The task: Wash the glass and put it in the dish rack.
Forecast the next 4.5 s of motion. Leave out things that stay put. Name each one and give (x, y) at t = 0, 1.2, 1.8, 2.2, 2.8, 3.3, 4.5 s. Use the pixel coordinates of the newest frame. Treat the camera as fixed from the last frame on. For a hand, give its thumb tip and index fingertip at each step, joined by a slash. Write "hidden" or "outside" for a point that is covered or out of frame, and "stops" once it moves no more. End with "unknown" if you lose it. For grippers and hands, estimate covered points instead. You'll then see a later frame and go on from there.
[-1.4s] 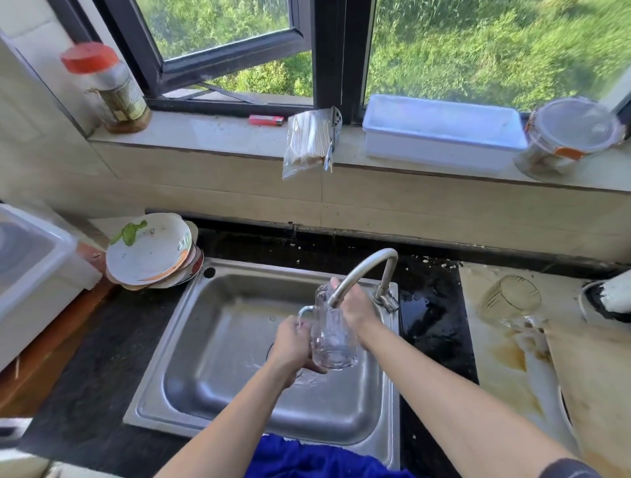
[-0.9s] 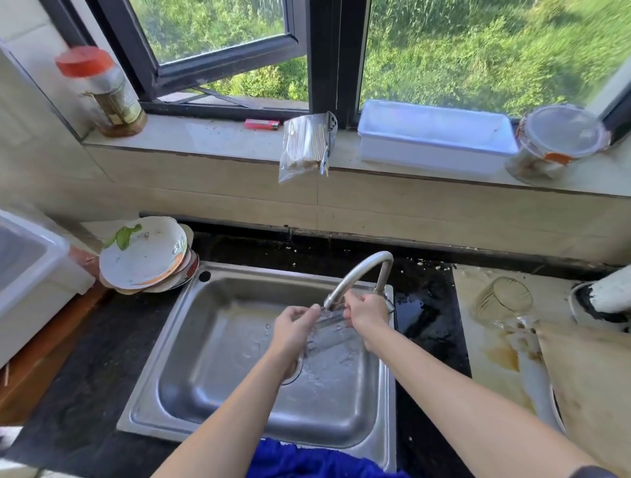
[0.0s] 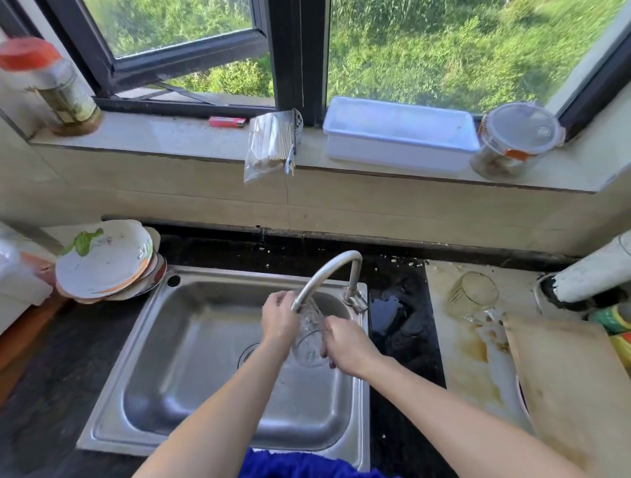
clear glass mug: (311, 335) (282, 314) (285, 332) (300, 344) (272, 337) (280, 338) (313, 326)
left hand: (287, 298)/(289, 297) (277, 302)/(268, 311) (299, 330)/(289, 334) (288, 308)/(288, 318) (249, 329)/(254, 344) (261, 334)/(262, 350) (288, 328)/(294, 329)
right hand: (324, 325)/(326, 342) (299, 302)/(306, 297) (304, 308)/(299, 318) (305, 303)/(301, 312) (289, 311)/(288, 309) (297, 304)/(295, 302) (332, 318)/(326, 316)

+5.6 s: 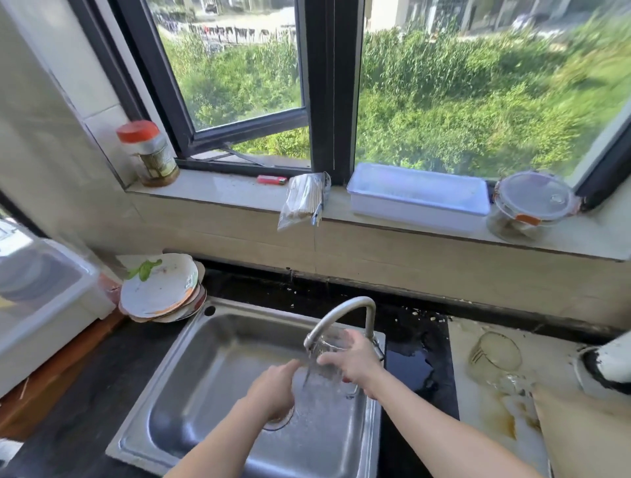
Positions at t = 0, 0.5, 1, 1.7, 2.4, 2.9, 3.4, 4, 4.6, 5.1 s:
clear glass mug: (333, 357) (359, 388) outside hidden hidden hidden hidden hidden hidden hidden
left hand: (285, 387)/(302, 361) (317, 370)/(323, 369) outside unknown
right hand: (314, 359)/(335, 335) (342, 391)/(376, 358) outside unknown

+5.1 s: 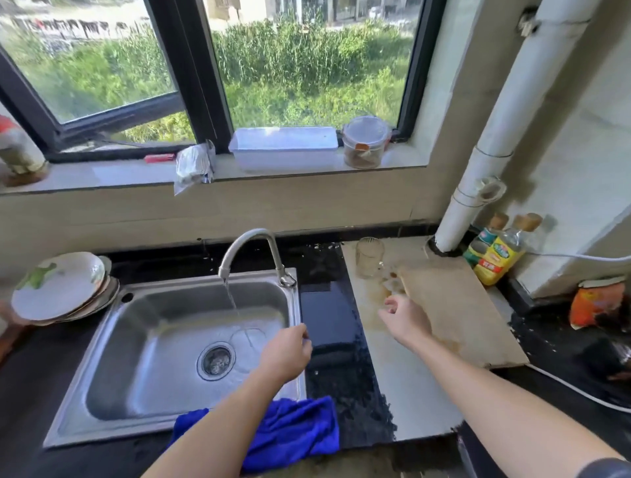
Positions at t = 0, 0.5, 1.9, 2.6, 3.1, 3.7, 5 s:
ribbed glass mug with tea residue: (370, 257) (370, 256) (224, 316) (211, 311) stops
left hand: (306, 337)/(305, 337) (298, 314)/(296, 314) (205, 313)/(222, 317) (199, 312)/(212, 312) (196, 310)/(212, 312) (198, 307)/(218, 310) (198, 300)/(212, 311)
right hand: (380, 310)/(384, 303) (373, 252)/(383, 258) (238, 302)/(238, 300) (230, 299)/(234, 298) (223, 296)/(232, 296) (227, 294)/(228, 293) (228, 298)/(230, 295)

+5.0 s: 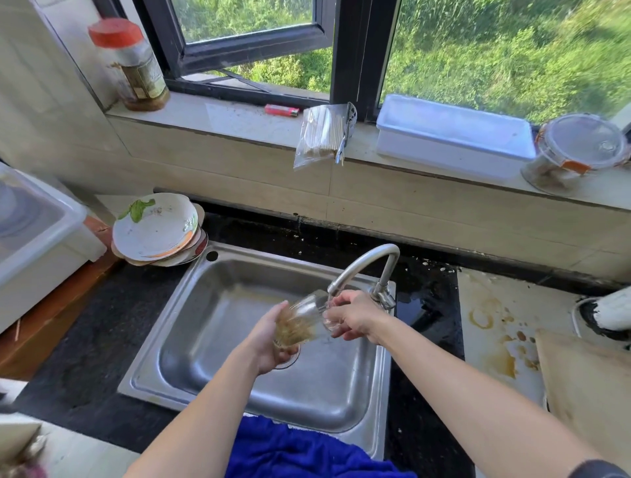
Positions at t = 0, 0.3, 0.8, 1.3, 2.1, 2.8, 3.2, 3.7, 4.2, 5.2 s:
ribbed glass mug with tea residue: (303, 319) (310, 307) (309, 307) (313, 304) (309, 302) (303, 305) (299, 309) (301, 310) stops
left hand: (291, 303)/(303, 320) (298, 291)/(295, 287) (291, 297)/(298, 310) (312, 282)/(313, 297) (291, 291)/(308, 292) (294, 290)/(300, 300) (292, 292)/(303, 302) (285, 293)/(292, 302) (287, 302)/(294, 319) (287, 295)/(293, 304)
right hand: (326, 315)/(329, 311) (330, 302)/(325, 306) (321, 309)/(316, 314) (325, 322)/(319, 314) (316, 319)/(311, 322) (314, 324)/(301, 311) (304, 330)/(298, 328) (312, 332)/(303, 323) (310, 338)/(294, 322) (332, 338)/(310, 331)

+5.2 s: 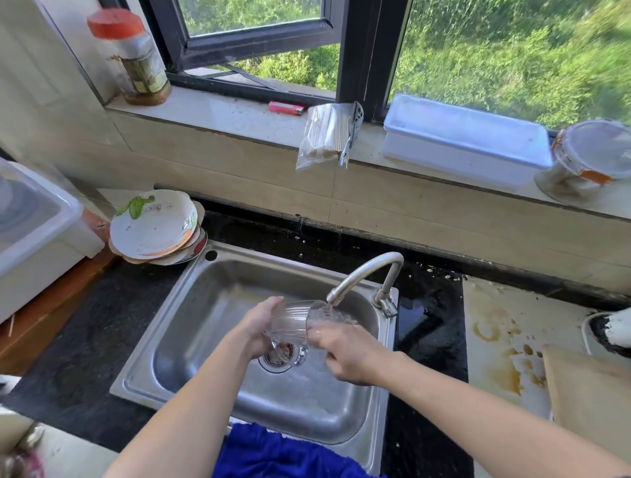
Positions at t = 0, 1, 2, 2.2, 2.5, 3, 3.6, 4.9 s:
ribbed glass mug with tea residue: (299, 322) (300, 322) (338, 317) (326, 319) (316, 315) (321, 319) (328, 323) (349, 324)
left hand: (285, 300)/(291, 310) (287, 309)/(304, 323) (314, 291)/(312, 300) (302, 296)/(303, 303) (286, 296)/(292, 305) (316, 313)/(322, 328) (317, 322)/(312, 288) (326, 322)/(332, 323)
right hand: (330, 348)/(307, 340) (310, 334)/(314, 339) (356, 283)/(349, 285) (330, 293)/(324, 301) (317, 306)/(318, 304) (342, 296)/(328, 309) (337, 297)/(333, 301) (343, 288)/(352, 305)

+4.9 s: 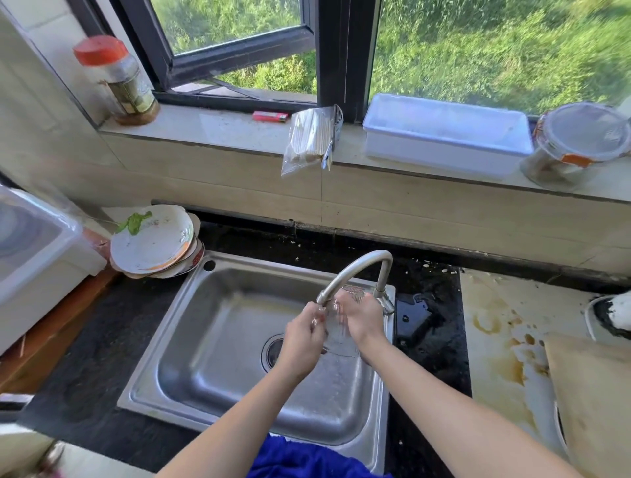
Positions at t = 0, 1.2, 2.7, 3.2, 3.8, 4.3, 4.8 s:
ribbed glass mug with tea residue: (342, 323) (311, 331) (328, 313) (315, 318) (320, 326) (323, 330) (328, 330)
left hand: (320, 323)/(325, 324) (293, 312)/(295, 332) (311, 306)/(313, 312) (293, 311)/(306, 308) (305, 317)/(309, 322) (305, 338)/(303, 332) (306, 326)/(303, 328)
right hand: (333, 289)/(344, 304) (340, 291)/(328, 298) (335, 325)/(349, 347) (334, 310)/(331, 318) (310, 333)/(325, 297) (346, 332)/(349, 317) (380, 305)/(384, 305)

